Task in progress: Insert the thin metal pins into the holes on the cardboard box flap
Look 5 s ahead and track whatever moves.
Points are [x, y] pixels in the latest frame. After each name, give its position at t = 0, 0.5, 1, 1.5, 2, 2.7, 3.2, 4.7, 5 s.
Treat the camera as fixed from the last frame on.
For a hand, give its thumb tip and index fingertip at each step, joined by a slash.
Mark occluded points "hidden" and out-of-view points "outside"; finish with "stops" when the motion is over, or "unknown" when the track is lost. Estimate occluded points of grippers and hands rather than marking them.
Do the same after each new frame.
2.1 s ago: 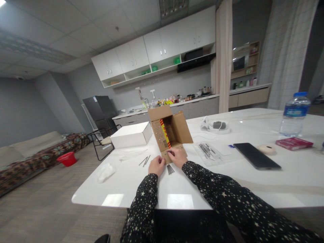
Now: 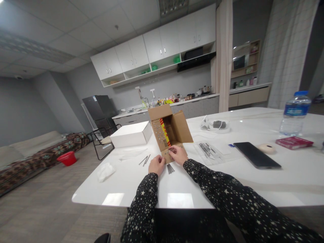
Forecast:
thin metal pin: hidden hidden hidden [171, 167] [174, 163] [175, 161] [175, 157] [174, 152] [173, 152]
right hand: [170, 152]/[168, 150] [170, 160]/[168, 158] [171, 166]/[169, 164] [172, 166]/[169, 164] [177, 165]/[176, 163] [174, 165]/[177, 160] [175, 161]/[176, 159] [176, 154]/[175, 151] [176, 153]/[175, 152]

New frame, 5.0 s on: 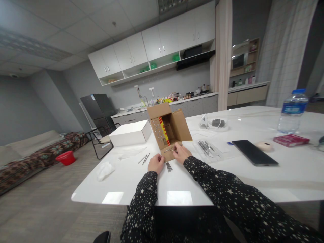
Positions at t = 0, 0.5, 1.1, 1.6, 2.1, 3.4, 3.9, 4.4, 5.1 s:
right hand: [175, 152]/[175, 150] [174, 151]/[174, 150] [168, 151]/[167, 150] [168, 150]/[169, 149] [169, 150]/[171, 150] [172, 150]/[171, 149] [171, 155]/[170, 156] [169, 161]/[169, 162] [170, 164]/[168, 164]

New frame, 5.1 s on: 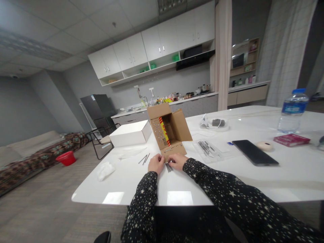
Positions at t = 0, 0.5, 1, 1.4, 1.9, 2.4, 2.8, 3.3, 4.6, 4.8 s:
thin metal pin: hidden hidden hidden hidden [170, 166] [169, 165] [169, 164] [169, 163] [171, 160] [173, 158]
right hand: [171, 164]/[168, 164] [171, 167]/[168, 165] [171, 167]/[169, 165] [171, 167]/[169, 165] [171, 167]/[169, 165] [171, 167]/[169, 165] [171, 165]/[171, 166] [172, 164]/[172, 164] [172, 160]/[176, 159] [173, 160]/[175, 158]

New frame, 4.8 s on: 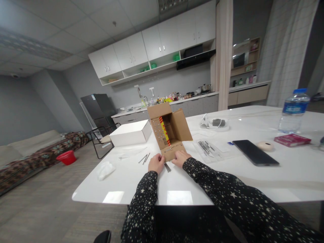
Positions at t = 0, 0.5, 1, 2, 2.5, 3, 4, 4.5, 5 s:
thin metal pin: [174, 158] [173, 155] [172, 155] [172, 153] [172, 153] [172, 153] [173, 152] stops

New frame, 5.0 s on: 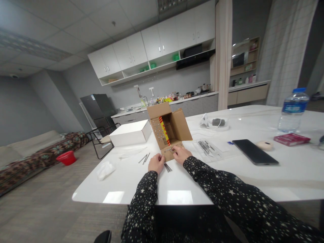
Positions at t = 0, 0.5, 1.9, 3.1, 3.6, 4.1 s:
right hand: [176, 153]/[172, 151] [176, 152]/[174, 149] [173, 147]/[171, 147] [172, 148]/[173, 152] [173, 148]/[175, 154] [170, 156]/[172, 158]

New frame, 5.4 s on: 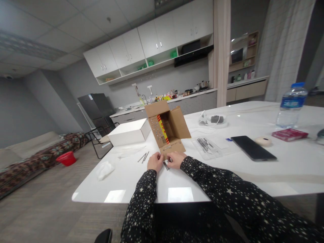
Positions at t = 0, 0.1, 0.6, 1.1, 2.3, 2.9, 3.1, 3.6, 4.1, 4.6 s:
thin metal pin: [168, 163] [169, 161] [171, 160] [173, 157] [173, 145] stops
right hand: [169, 164]/[170, 163] [170, 163]/[170, 162] [172, 162]/[175, 159] [170, 161]/[175, 157] [175, 146]/[174, 145] [177, 144]/[175, 144] [174, 145]/[173, 145] [171, 144]/[169, 145] [171, 145]/[172, 144] [171, 145]/[174, 148]

